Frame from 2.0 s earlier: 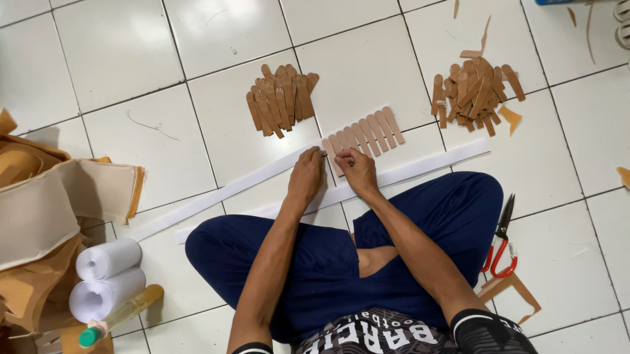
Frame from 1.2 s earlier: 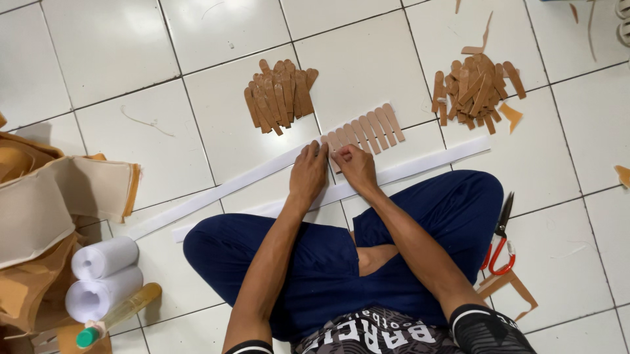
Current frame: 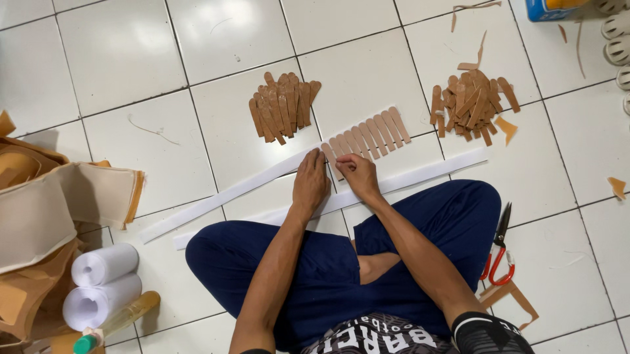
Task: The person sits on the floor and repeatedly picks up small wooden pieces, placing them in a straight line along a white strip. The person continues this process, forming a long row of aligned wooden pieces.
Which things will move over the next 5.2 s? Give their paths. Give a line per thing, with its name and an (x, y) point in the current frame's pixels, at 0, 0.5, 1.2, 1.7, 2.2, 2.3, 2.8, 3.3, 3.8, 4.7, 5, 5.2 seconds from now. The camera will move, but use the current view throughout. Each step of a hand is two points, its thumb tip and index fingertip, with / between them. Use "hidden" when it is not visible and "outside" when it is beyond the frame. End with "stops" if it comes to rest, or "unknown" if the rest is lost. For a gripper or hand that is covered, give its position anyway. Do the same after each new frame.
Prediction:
flat tan rounded piece: hidden hidden hidden (268, 88) (350, 164) (342, 171) (321, 162) (324, 162) (330, 158) stops
flat tan rounded piece: hidden hidden hidden hidden hidden hidden hidden hidden hidden (337, 162) (319, 161) (320, 161)
left hand: (322, 175)/(322, 153) (322, 174)/(322, 155) (303, 117)/(292, 104) (287, 103)/(277, 96) (313, 167)/(310, 153) (313, 169)/(308, 149) (316, 174)/(311, 151) (316, 175)/(312, 151) (312, 141)/(307, 137) (312, 174)/(308, 158) stops
right hand: (338, 163)/(339, 159) (336, 162)/(337, 159) (338, 157)/(343, 159) (335, 151)/(339, 153) (347, 153)/(343, 149) (343, 157)/(346, 154) (327, 153)/(329, 150) (327, 154)/(330, 152) (327, 154)/(333, 156) (339, 157)/(341, 151) (326, 159)/(328, 155) (326, 158)/(327, 155)

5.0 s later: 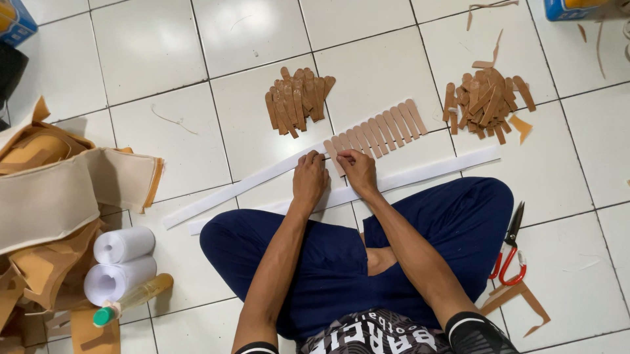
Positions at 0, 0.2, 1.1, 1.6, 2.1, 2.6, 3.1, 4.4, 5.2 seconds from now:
long white strip: (285, 165) (287, 166) (305, 158) (292, 161) (279, 164) (290, 163) (291, 163) (289, 165) (298, 161)
flat tan rounded piece: (334, 157) (333, 156) (349, 148) stops
flat tan rounded piece: hidden hidden hidden hidden (377, 147) (334, 164) (336, 157) (343, 146) (343, 146)
flat tan rounded piece: hidden hidden hidden hidden hidden hidden hidden (363, 145) (332, 157)
left hand: (325, 171)/(323, 157) (324, 171)/(323, 157) (305, 97)/(300, 68) (306, 105)/(295, 80) (319, 168)/(315, 151) (323, 169)/(322, 151) stops
right hand: (338, 158)/(340, 154) (338, 157)/(340, 154) (341, 158)/(343, 159) (336, 142)/(341, 143) (369, 152)/(371, 146) (341, 160)/(341, 156) (339, 162)/(339, 159) (358, 154)/(359, 151) (340, 162)/(341, 159)

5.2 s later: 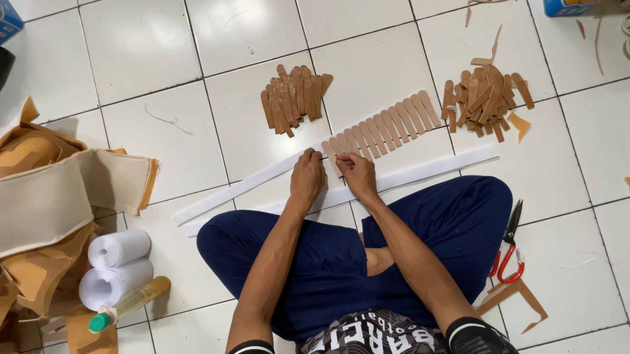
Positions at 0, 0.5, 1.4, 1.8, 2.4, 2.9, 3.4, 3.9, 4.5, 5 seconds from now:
long white strip: (295, 160) (297, 162) (295, 159) (302, 150) (301, 152) (302, 150) (302, 150) (305, 149) stops
flat tan rounded piece: hidden hidden (376, 148) (354, 149) (330, 150) (335, 153) stops
flat tan rounded piece: hidden hidden hidden hidden hidden hidden (276, 110) (347, 151) (324, 156) (325, 156)
left hand: (321, 168)/(320, 154) (319, 144)/(315, 138) (311, 169)/(307, 152) (319, 165)/(317, 144) (318, 166)/(316, 145) (313, 133)/(310, 119) (286, 122)/(280, 117) (314, 165)/(312, 149) (315, 168)/(315, 152) (315, 166)/(321, 146)
right hand: (338, 161)/(339, 158) (336, 161)/(341, 162) (368, 148)/(369, 146) (358, 151)/(360, 145) (334, 154)/(335, 151) (332, 153)/(339, 155) (330, 152)/(336, 153) (349, 151)/(352, 145) (331, 157)/(332, 154) (329, 156)/(334, 158)

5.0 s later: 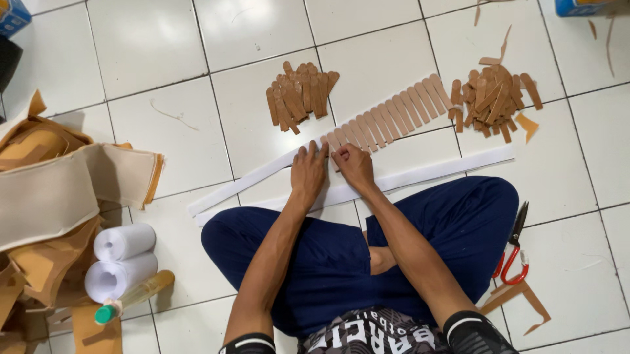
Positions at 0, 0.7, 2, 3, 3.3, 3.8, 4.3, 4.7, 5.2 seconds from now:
flat tan rounded piece: hidden (303, 113) (328, 154) (334, 150) stops
flat tan rounded piece: hidden hidden hidden (291, 118) (343, 130) (334, 158) (320, 159) (320, 159) (327, 150)
left hand: (318, 163)/(324, 144) (304, 134)/(302, 130) (319, 165)/(325, 145) (294, 133)/(289, 125) (327, 162)/(324, 146) (314, 169)/(313, 154) (312, 165)/(312, 153) (314, 159)/(317, 152) (304, 101)/(296, 96)
right hand: (333, 154)/(338, 156) (334, 151)/(337, 154) (334, 154)/(337, 153) (331, 147)/(334, 147) (338, 133)/(337, 130) (340, 157)/(341, 152) (328, 158)/(331, 156) stops

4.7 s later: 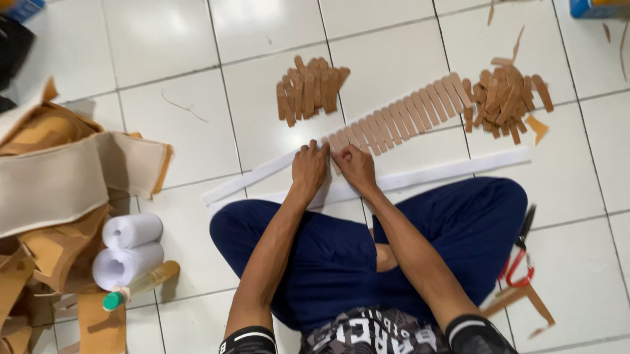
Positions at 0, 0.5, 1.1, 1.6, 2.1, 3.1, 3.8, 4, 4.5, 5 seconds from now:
long white strip: (324, 143) (323, 141) (309, 135) (330, 134) (333, 134) (333, 133) (333, 133) (321, 132) (336, 125) (339, 125)
flat tan rounded piece: (331, 154) (349, 135) stops
flat tan rounded piece: hidden (297, 84) (381, 142) (356, 144) (333, 144) (341, 139) stops
flat tan rounded piece: hidden hidden hidden hidden hidden hidden (340, 144) (369, 137) (361, 138) (333, 144)
left hand: (320, 156)/(323, 149) (313, 98)/(305, 92) (311, 162)/(306, 145) (326, 163)/(324, 143) (322, 160)/(322, 147) (320, 139)/(320, 130) (330, 158)/(327, 155) (313, 162)/(307, 142) (329, 160)/(325, 137) (321, 159)/(319, 140)
right hand: (333, 155)/(340, 157) (331, 154)/(339, 152) (370, 147)/(372, 144) (356, 147)/(358, 142) (338, 153)/(339, 151) (336, 152)/(344, 153) (340, 149)/(341, 144) (366, 142)/(369, 139) (366, 144)/(368, 139) (337, 148)/(339, 145)

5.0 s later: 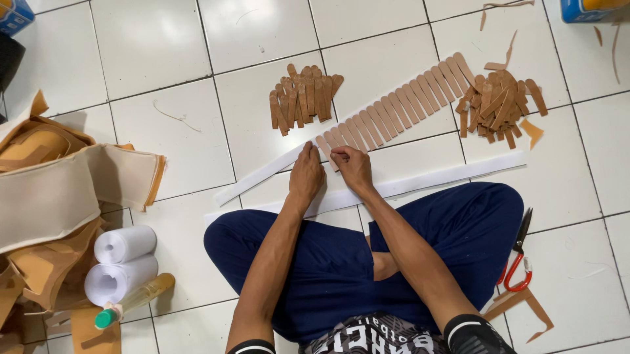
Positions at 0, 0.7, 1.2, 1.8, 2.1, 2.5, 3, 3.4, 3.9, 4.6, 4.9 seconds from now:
long white strip: (334, 132) (335, 130) (335, 130) (333, 132) (336, 132) (338, 130) (337, 130) (337, 130) (347, 123) stops
flat tan rounded piece: hidden (273, 107) (275, 108) (336, 153) (319, 163) (318, 161) (326, 155) stops
flat tan rounded piece: hidden hidden hidden hidden hidden hidden (284, 109) (305, 111) (338, 154) (326, 155) (326, 156)
left hand: (316, 166)/(313, 147) (286, 109)/(277, 114) (285, 111)/(276, 118) (315, 169)/(312, 157) (312, 166)/(311, 160) (312, 166)/(311, 156) (302, 123)/(292, 120) (303, 132)/(304, 137) (316, 166)/(315, 148) (315, 162)/(316, 146) (288, 120)/(278, 122)
right hand: (332, 154)/(334, 152) (328, 152)/(337, 151) (328, 152)/(337, 148) (343, 149)/(343, 143) (328, 157)/(329, 153) (327, 156)/(329, 154) (326, 155)/(333, 155) (329, 152)/(329, 154) (338, 155)/(340, 150) (329, 154)/(334, 155) (329, 154)/(336, 157)

